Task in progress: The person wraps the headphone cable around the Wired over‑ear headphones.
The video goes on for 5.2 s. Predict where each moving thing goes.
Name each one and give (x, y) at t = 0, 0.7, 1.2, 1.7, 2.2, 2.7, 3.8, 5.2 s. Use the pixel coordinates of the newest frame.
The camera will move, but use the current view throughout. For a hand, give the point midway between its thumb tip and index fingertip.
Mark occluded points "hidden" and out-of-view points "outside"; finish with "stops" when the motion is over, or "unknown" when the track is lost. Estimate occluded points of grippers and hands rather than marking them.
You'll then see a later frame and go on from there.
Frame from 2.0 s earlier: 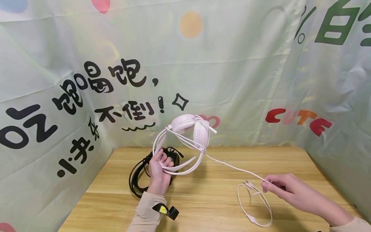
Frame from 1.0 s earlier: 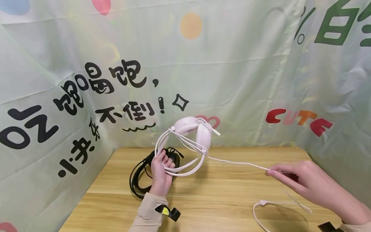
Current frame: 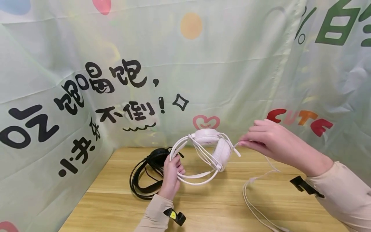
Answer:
white wired over-ear headphones: (203, 155) (209, 161) (214, 166) (219, 173) (222, 180) (222, 185) (221, 184) (215, 168)
left hand: (181, 156) (187, 159) (192, 160) (197, 162) (200, 165) (201, 165) (198, 163) (190, 157)
right hand: (245, 149) (224, 144) (221, 145) (221, 148) (221, 152) (220, 153) (225, 151) (226, 155)

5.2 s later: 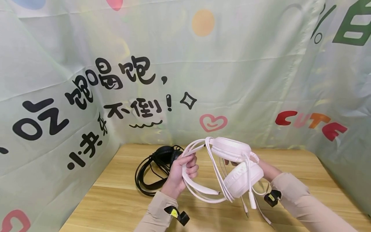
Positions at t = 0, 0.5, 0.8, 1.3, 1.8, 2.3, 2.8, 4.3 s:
white wired over-ear headphones: (222, 169) (221, 166) (215, 161) (204, 151) (201, 149) (195, 145) (193, 144) (198, 149)
left hand: (197, 156) (195, 155) (190, 154) (182, 150) (179, 149) (175, 148) (174, 148) (178, 149)
right hand: (233, 156) (236, 167) unknown

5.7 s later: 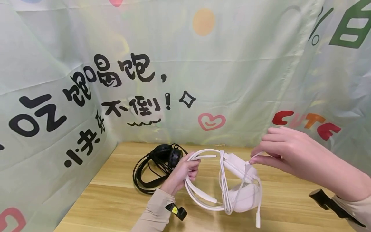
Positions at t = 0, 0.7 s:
white wired over-ear headphones: (225, 181) (230, 193)
left hand: (203, 161) (210, 169)
right hand: (258, 165) (241, 157)

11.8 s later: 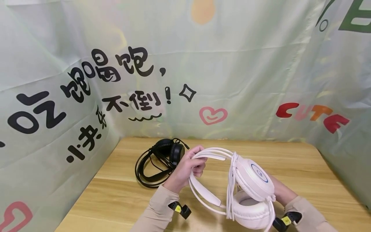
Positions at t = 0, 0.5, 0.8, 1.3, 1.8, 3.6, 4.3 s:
white wired over-ear headphones: (233, 187) (235, 181) (235, 177) (237, 173) (238, 173) (247, 177) hidden
left hand: (210, 159) (211, 155) (212, 154) (218, 153) (219, 156) (226, 167) unknown

